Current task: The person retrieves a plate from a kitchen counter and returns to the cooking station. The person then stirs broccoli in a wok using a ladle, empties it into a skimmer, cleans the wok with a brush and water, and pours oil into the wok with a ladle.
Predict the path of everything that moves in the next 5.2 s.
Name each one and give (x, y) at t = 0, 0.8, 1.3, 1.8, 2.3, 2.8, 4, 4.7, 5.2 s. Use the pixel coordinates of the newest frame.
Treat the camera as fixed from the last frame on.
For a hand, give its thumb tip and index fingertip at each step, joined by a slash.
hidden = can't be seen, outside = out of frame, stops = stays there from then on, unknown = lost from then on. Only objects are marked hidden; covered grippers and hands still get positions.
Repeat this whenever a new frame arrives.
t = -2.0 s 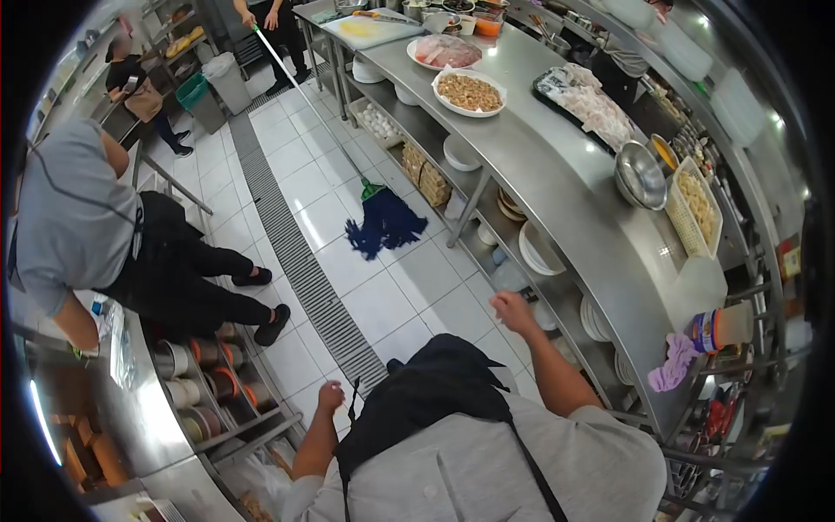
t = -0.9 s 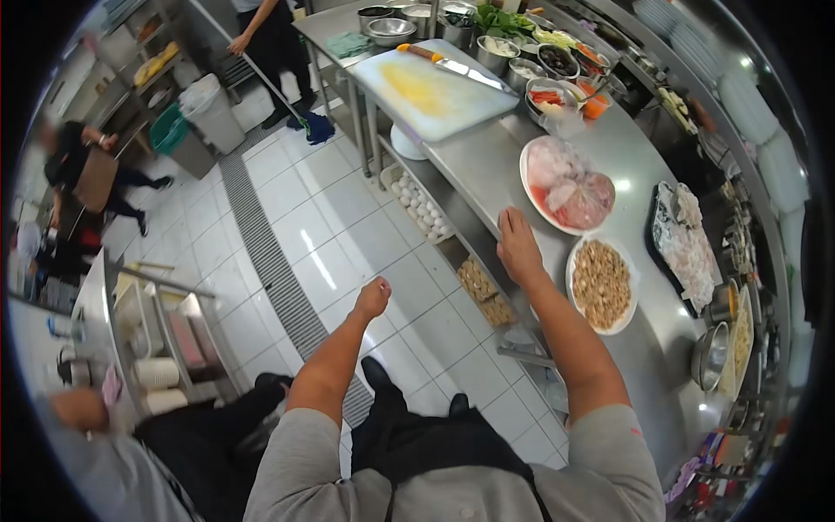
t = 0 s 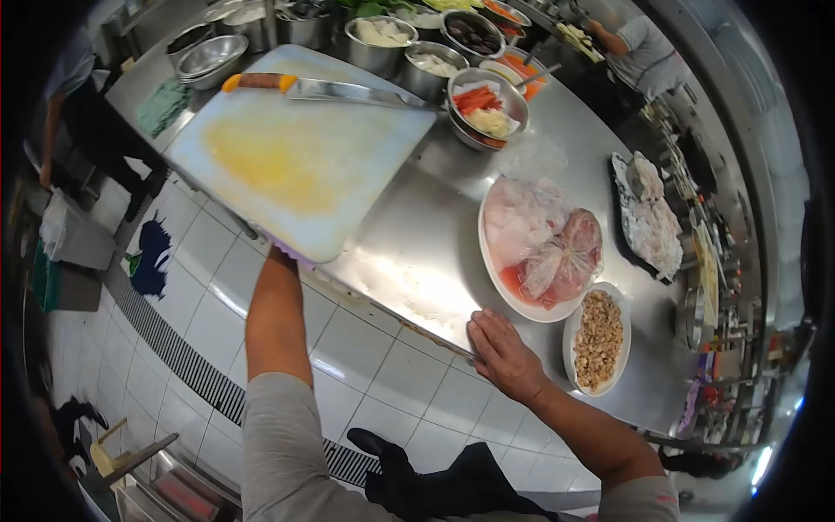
white round plate: hidden hidden (291, 257) (417, 463) outside outside outside outside outside
left hand: (282, 199)/(290, 189) (259, 195)/(272, 184) (271, 274)/(270, 270) (383, 468)/(380, 460) (541, 517)/(538, 510) (536, 512)/(536, 508) (601, 481)/(599, 480) (631, 485)/(630, 483) (646, 477)/(645, 476)
right hand: (483, 363)/(473, 325) (483, 363)/(472, 325) (483, 364)/(475, 330) (481, 409)/(490, 387) outside/(556, 518) outside outside outside outside

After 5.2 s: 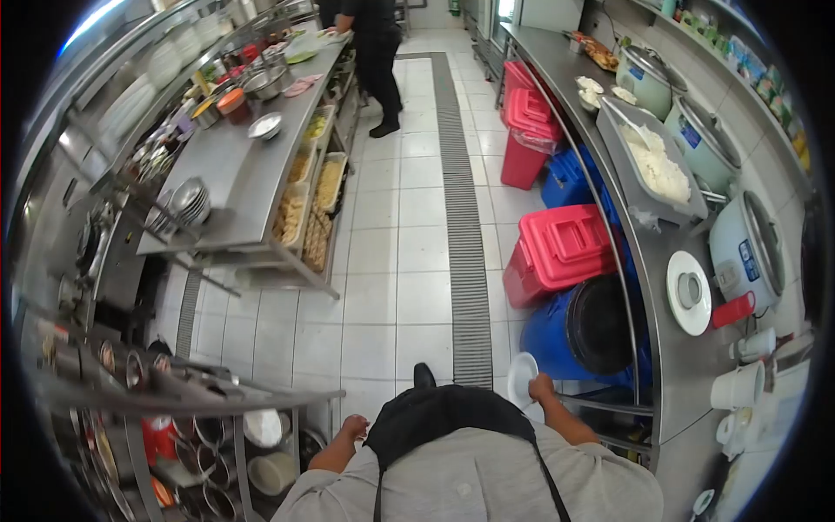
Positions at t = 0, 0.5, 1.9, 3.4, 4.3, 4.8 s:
white round plate: (523, 380) (521, 257) (489, 93) (460, 37) (441, 26) (416, 19)
left hand: (370, 422)/(370, 421) (391, 264)/(390, 264) (414, 97)/(414, 99) (413, 48)/(413, 50) (395, 33)/(395, 35) (380, 33)/(380, 34)
right hand: (531, 379)/(535, 380) (530, 260)/(534, 260) (494, 91)/(496, 94) (463, 35)/(465, 37) (441, 24)/(443, 25) (418, 17)/(418, 19)

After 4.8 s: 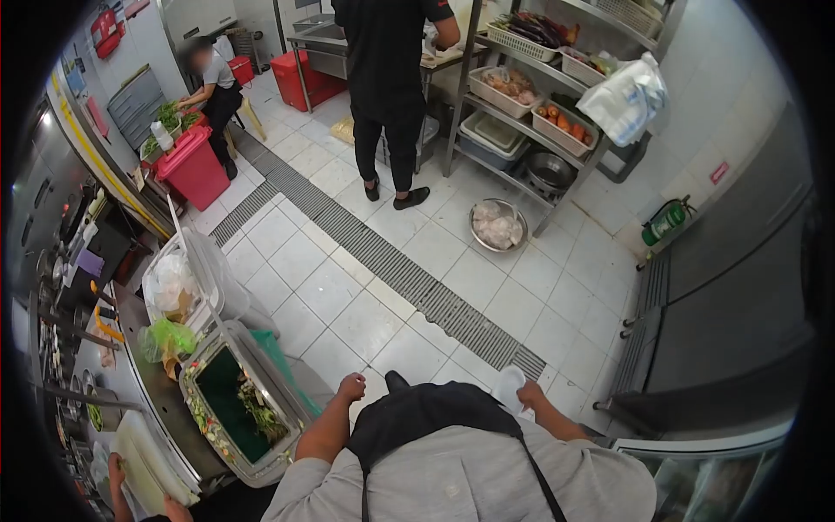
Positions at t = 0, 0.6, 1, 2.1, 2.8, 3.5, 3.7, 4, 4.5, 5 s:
white round plate: (510, 389) (464, 296) (407, 219) (289, 151) (168, 162) (119, 213) (112, 243) (102, 282) (92, 334) (100, 397)
left hand: (363, 384)/(365, 381) (319, 328)/(320, 326) (295, 303)/(297, 303) (213, 187)/(216, 189) (160, 177)/(163, 180) (121, 220)/(122, 221) (114, 246)/(115, 248) (105, 282)/(106, 284) (94, 330)/(96, 334) (101, 389)/(104, 392)
right hand: (520, 391)/(517, 389) (470, 305)/(474, 308) (412, 212)/(414, 215) (290, 145)/(295, 147) (171, 154)/(174, 157) (117, 200)/(121, 208) (122, 215)/(126, 217) (150, 205)/(150, 207) (125, 253)/(128, 253) (102, 274)/(103, 274)

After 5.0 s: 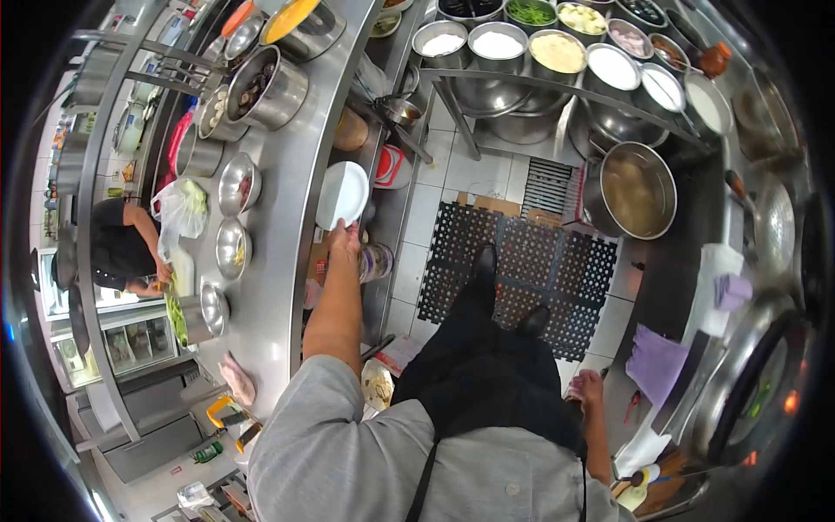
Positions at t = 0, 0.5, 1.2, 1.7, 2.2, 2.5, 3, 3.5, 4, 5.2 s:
long steel ladle: (654, 515) (654, 515) (654, 515) (654, 515) (654, 515) (654, 515) (654, 515) (672, 513) (720, 494) (748, 446)
left hand: (338, 217)/(340, 216) (319, 205)/(324, 203) (320, 212)/(322, 207) (328, 193)/(327, 188) (366, 188)/(365, 183) (428, 244)/(427, 249) (501, 209)/(503, 212) (500, 258)/(496, 262) (532, 247)/(534, 250) (752, 213)/(761, 199)
right hand: (582, 372)/(579, 372) (563, 364)/(563, 365) (562, 354)/(559, 353) (563, 353)/(562, 353) (559, 354)/(555, 356) (562, 372)/(557, 371) (632, 500)/(624, 498) (636, 520)/outside (693, 505)/(695, 504) (716, 476)/(725, 468)

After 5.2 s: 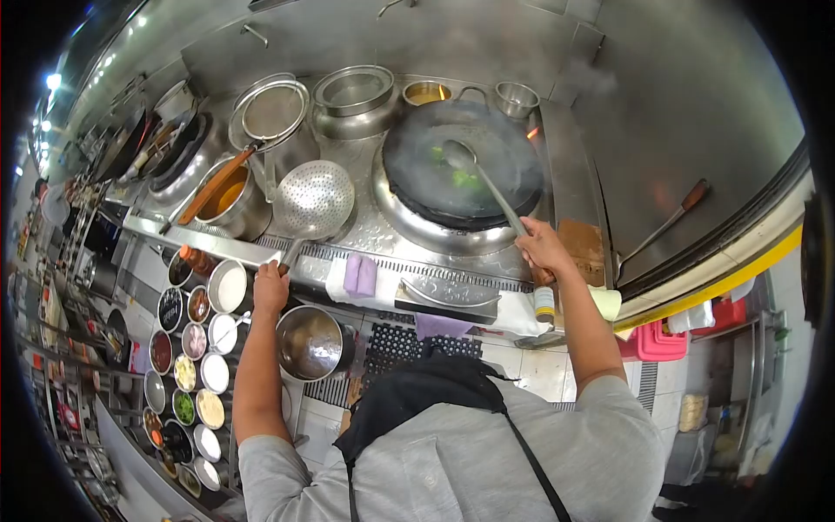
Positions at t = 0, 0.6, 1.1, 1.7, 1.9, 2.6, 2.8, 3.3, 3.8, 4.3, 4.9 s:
long steel ladle: (493, 193) (502, 204) (515, 194) (587, 224) (583, 219) (582, 236) stops
perforated steel skimmer with wooden handle: (311, 207) (331, 212) stops
small folded purple cloth: (360, 275) (360, 275) (360, 275) (364, 274) (353, 283) (369, 333) (369, 342) (371, 282) (363, 211) (372, 222) (338, 288)
left hand: (286, 278)/(275, 264) (315, 284)/(307, 273) (342, 268)/(330, 260) (369, 278)/(352, 263) (356, 276)/(349, 265) (368, 332)/(353, 320) (379, 348)/(351, 327) (394, 289)/(392, 275) (368, 204)/(372, 200) (355, 199)/(361, 200) (310, 290)/(318, 278)
right hand: (521, 241)/(516, 224) (541, 258)/(536, 235) (540, 248)/(540, 226) (594, 283)/(601, 257) (590, 258)/(598, 236) (386, 340)/(360, 324) (384, 372)/(358, 349) (382, 324)/(363, 305) (372, 241)/(376, 237) (377, 249)/(376, 244) (339, 273)/(342, 266)

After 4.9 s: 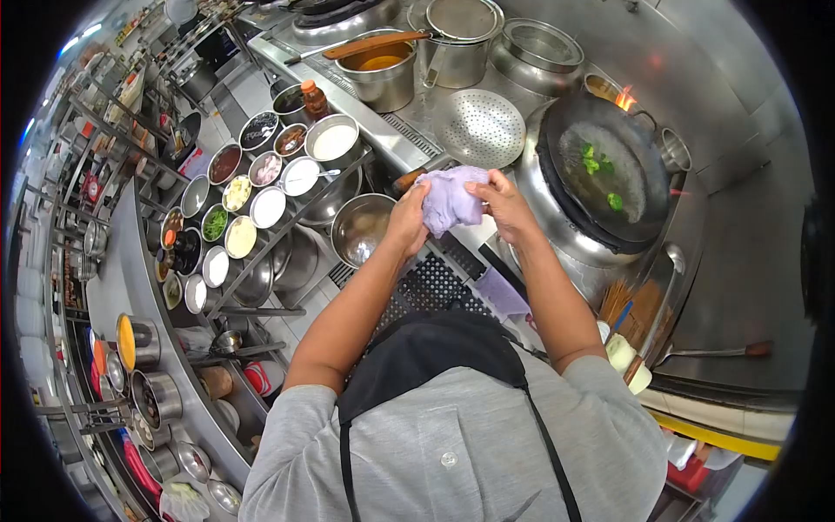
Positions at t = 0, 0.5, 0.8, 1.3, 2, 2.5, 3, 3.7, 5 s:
small folded purple cloth: (453, 198) (427, 238) (424, 266) (346, 282) (347, 446) (325, 353) (328, 366) (333, 384) (332, 384)
left hand: (427, 183)/(440, 177) (404, 236)/(407, 220) (399, 273)/(411, 267) (372, 294)/(352, 268) (345, 430)/(336, 430) (334, 356)/(323, 345) (351, 382)/(338, 375) (341, 386)/(327, 376) (341, 388)/(327, 378)
right hand: (469, 185)/(472, 182) (455, 224)/(460, 208) (441, 223)/(435, 234) (368, 253)/(356, 269) (532, 251)/(536, 237) (537, 252)/(536, 254) stops

